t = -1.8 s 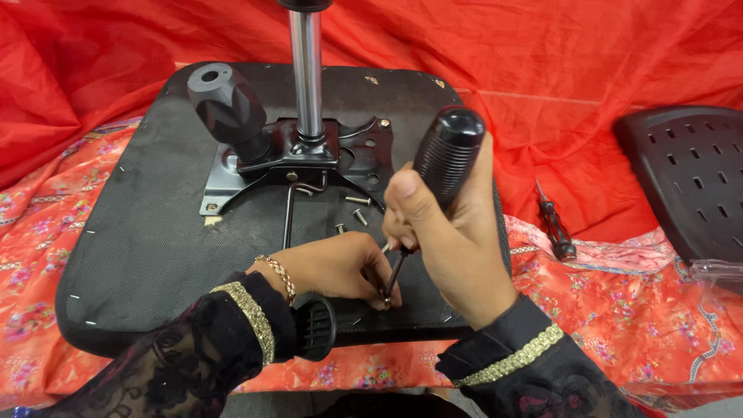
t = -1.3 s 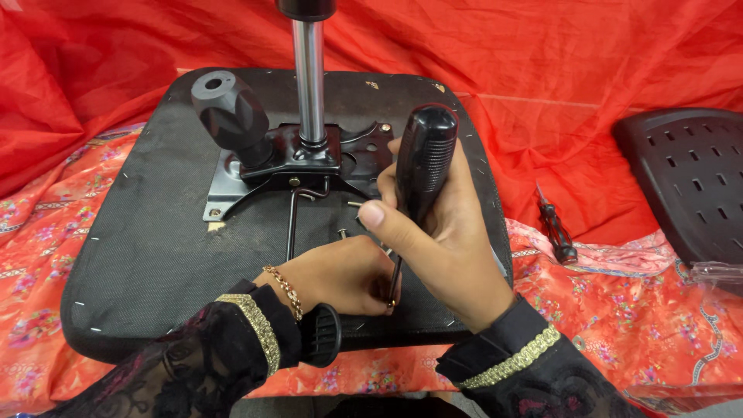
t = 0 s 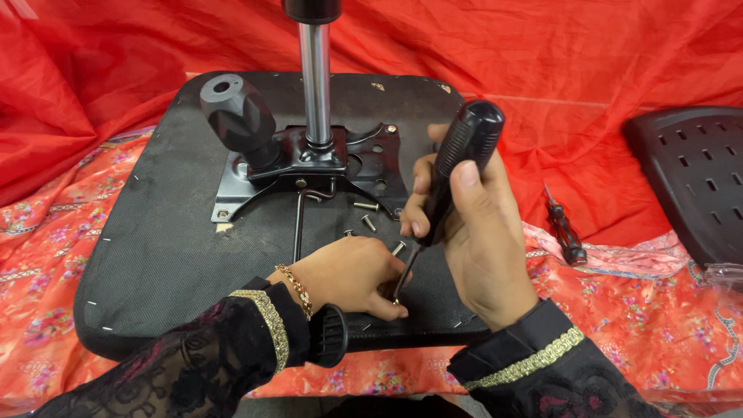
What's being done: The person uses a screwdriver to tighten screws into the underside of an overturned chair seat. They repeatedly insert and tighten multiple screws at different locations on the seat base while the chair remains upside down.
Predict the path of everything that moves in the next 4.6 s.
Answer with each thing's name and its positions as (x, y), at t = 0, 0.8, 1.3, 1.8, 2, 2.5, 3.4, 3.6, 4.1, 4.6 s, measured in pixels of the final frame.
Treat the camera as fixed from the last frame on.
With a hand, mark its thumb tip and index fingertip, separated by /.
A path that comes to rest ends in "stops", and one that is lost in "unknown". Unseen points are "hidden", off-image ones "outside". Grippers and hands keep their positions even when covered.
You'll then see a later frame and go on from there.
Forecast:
black ribbed-handle screwdriver: (442, 203) (453, 197) (520, 211) (493, 225) (497, 223) (476, 200) (295, 226) (298, 228) (289, 226) (273, 217)
silver screw: (396, 302) (397, 295) (376, 220) (367, 215) stops
silver screw: hidden hidden hidden hidden (265, 308) (265, 308) (270, 311) (272, 313) (272, 314) (279, 317)
left hand: (402, 318)/(388, 296) (403, 309)/(385, 289) (377, 229)/(382, 221) (361, 208)/(366, 201) (276, 203)/(286, 194) (256, 301)/(265, 282) (267, 321)/(268, 304) (269, 320)/(269, 305) (276, 326)/(262, 312) (268, 332)/(271, 310)
right hand: (466, 163)/(437, 134) (474, 159)/(490, 130) (591, 164)/(573, 167) (520, 185)/(527, 182) (533, 185)/(527, 183) (493, 182)/(513, 162) (276, 241)/(295, 186) (281, 240)/(301, 182) (261, 244)/(275, 179) (241, 218)/(254, 188)

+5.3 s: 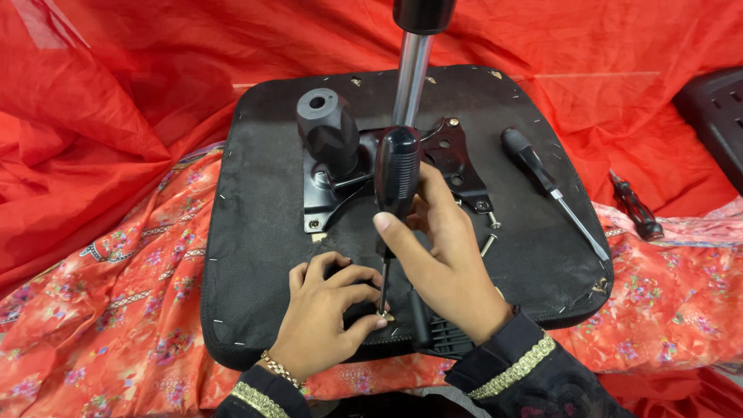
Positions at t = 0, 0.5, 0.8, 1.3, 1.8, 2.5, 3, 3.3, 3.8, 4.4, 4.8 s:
black ribbed-handle screwdriver: (391, 218) (420, 230) (409, 229) (407, 235) (406, 237) (391, 241) (404, 237) (400, 232) (379, 236) (380, 237) (370, 235)
left hand: (384, 324)/(379, 309) (379, 328)/(383, 311) (383, 333)/(373, 308) (389, 330)/(365, 316) (385, 328)/(362, 317) (378, 336)/(389, 305) (380, 333)/(386, 302) (388, 331)/(367, 319) (384, 334)/(368, 322) (386, 335)/(371, 313) (385, 335)/(373, 313)
right hand: (382, 220)/(389, 171) (403, 225)/(423, 189) (390, 222)/(397, 185) (381, 227)/(391, 190) (387, 220)/(391, 177) (374, 235)/(393, 173) (378, 224)/(393, 183) (387, 226)/(387, 182) (368, 241)/(361, 204) (364, 240)/(360, 210) (368, 241)/(359, 211)

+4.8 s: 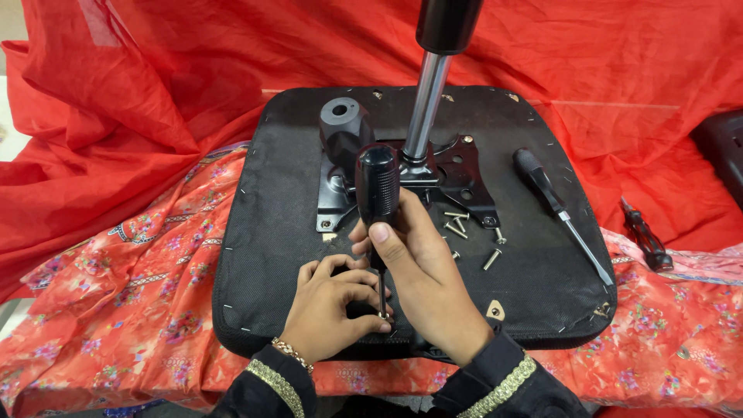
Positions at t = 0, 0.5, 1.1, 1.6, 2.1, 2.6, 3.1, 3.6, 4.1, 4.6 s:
right hand: (378, 234)/(371, 207) (374, 238)/(370, 212) (371, 241)/(367, 213) (369, 240)/(371, 211) (369, 238)/(377, 217) (372, 239)/(386, 215) (368, 248)/(368, 214) (368, 252)/(362, 229) (372, 244)/(364, 207) (375, 237)/(371, 213)

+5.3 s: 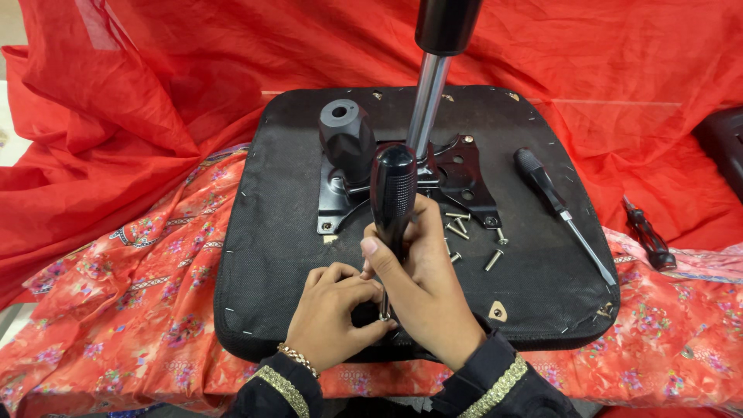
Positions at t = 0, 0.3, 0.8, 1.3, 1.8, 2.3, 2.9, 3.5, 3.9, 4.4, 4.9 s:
black ribbed-handle screwdriver: (390, 229) (388, 226) (390, 225) (392, 226) (386, 227) (397, 222) (406, 228) (401, 227) (405, 224) (408, 221) (435, 226)
left hand: (389, 329)/(374, 308) (382, 325)/(385, 312) (394, 326)/(373, 312) (387, 329)/(373, 318) (386, 328)/(385, 312) (391, 330)/(381, 298) (394, 335)/(385, 301) (396, 328)/(383, 310) (389, 323)/(388, 313) (386, 323)/(393, 311) (401, 323)/(381, 307)
right hand: (369, 242)/(381, 209) (376, 240)/(375, 214) (375, 239)/(384, 211) (368, 243)/(382, 214) (362, 248)/(378, 213) (373, 247)/(378, 209) (377, 247)/(385, 206) (377, 245)/(384, 201) (378, 244)/(383, 208) (396, 238)/(399, 197) (408, 225)/(419, 198)

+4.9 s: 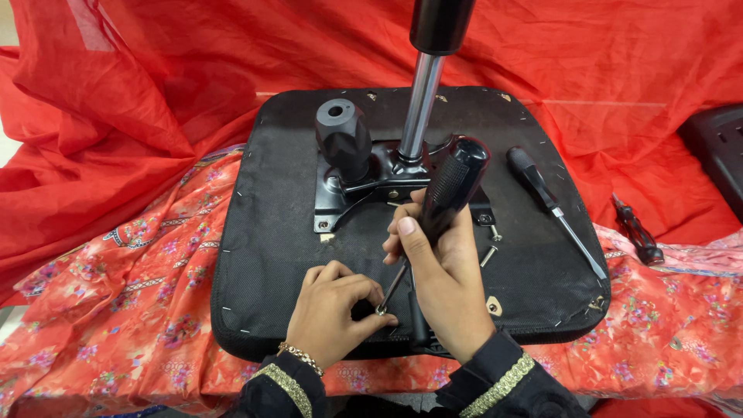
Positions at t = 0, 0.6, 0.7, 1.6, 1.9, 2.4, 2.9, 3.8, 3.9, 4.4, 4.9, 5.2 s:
black ribbed-handle screwdriver: (430, 224) (405, 221) (407, 221) (435, 217) (468, 195) (534, 181) (570, 154) (582, 119) (588, 104) (578, 79) (554, 58) (537, 48)
silver screw: (381, 310) (384, 314) (383, 312) (377, 275) (375, 265) (439, 246) hidden hidden hidden hidden hidden hidden
left hand: (396, 322)/(377, 306) (389, 320)/(380, 317) (392, 320)/(376, 316) (382, 295)/(364, 291) (372, 270)/(379, 250) (444, 253)/(454, 243) (445, 242)/(450, 233) (478, 188)/(471, 177) (488, 183)/(483, 166) (517, 172)/(501, 153) (505, 169)/(492, 157) (506, 142)/(487, 132)
right hand: (403, 223)/(413, 197) (398, 230)/(403, 192) (394, 233)/(404, 192) (416, 220)/(426, 185) (459, 193)/(470, 163) (539, 163)/(540, 151) (575, 132)/(571, 125) (585, 112)/(590, 109) (583, 105)/(601, 93) (569, 84)/(590, 71) (544, 67)/(557, 56) (525, 54)/(536, 46)

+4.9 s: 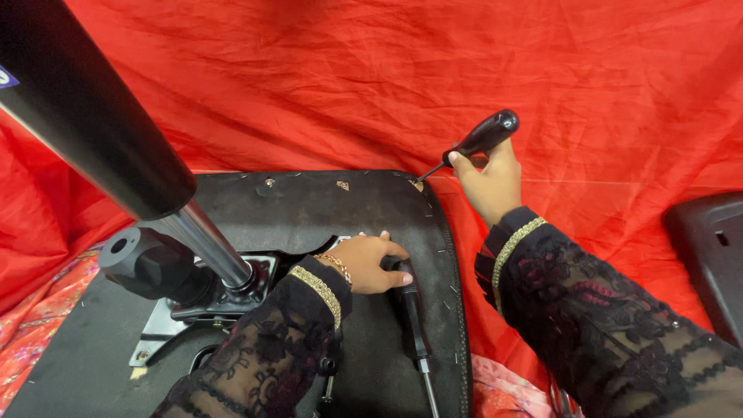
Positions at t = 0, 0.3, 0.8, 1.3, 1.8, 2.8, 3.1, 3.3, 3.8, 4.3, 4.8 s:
black ribbed-handle screwdriver: (467, 147) (448, 136) (432, 118) (424, 130) (421, 131) (410, 135) (409, 139) (414, 138) stops
left hand: (406, 281)/(403, 257) (409, 246)/(399, 226) (450, 122)/(445, 64) (451, 140)/(431, 109) (445, 144)/(424, 116) (425, 144)/(418, 107) (431, 155)/(415, 108) (428, 146)/(423, 109) (432, 136)/(428, 81) (435, 137)/(432, 90) (434, 141)/(432, 91)
right hand: (456, 158)/(472, 145) (433, 143)/(449, 132) (432, 132)/(427, 112) (413, 153)/(411, 127) (408, 156)/(402, 131) (408, 155)/(411, 124) (414, 163)/(415, 141) (412, 159)/(412, 134) (418, 158)/(415, 128) (420, 153)/(419, 124) (411, 150)/(418, 122)

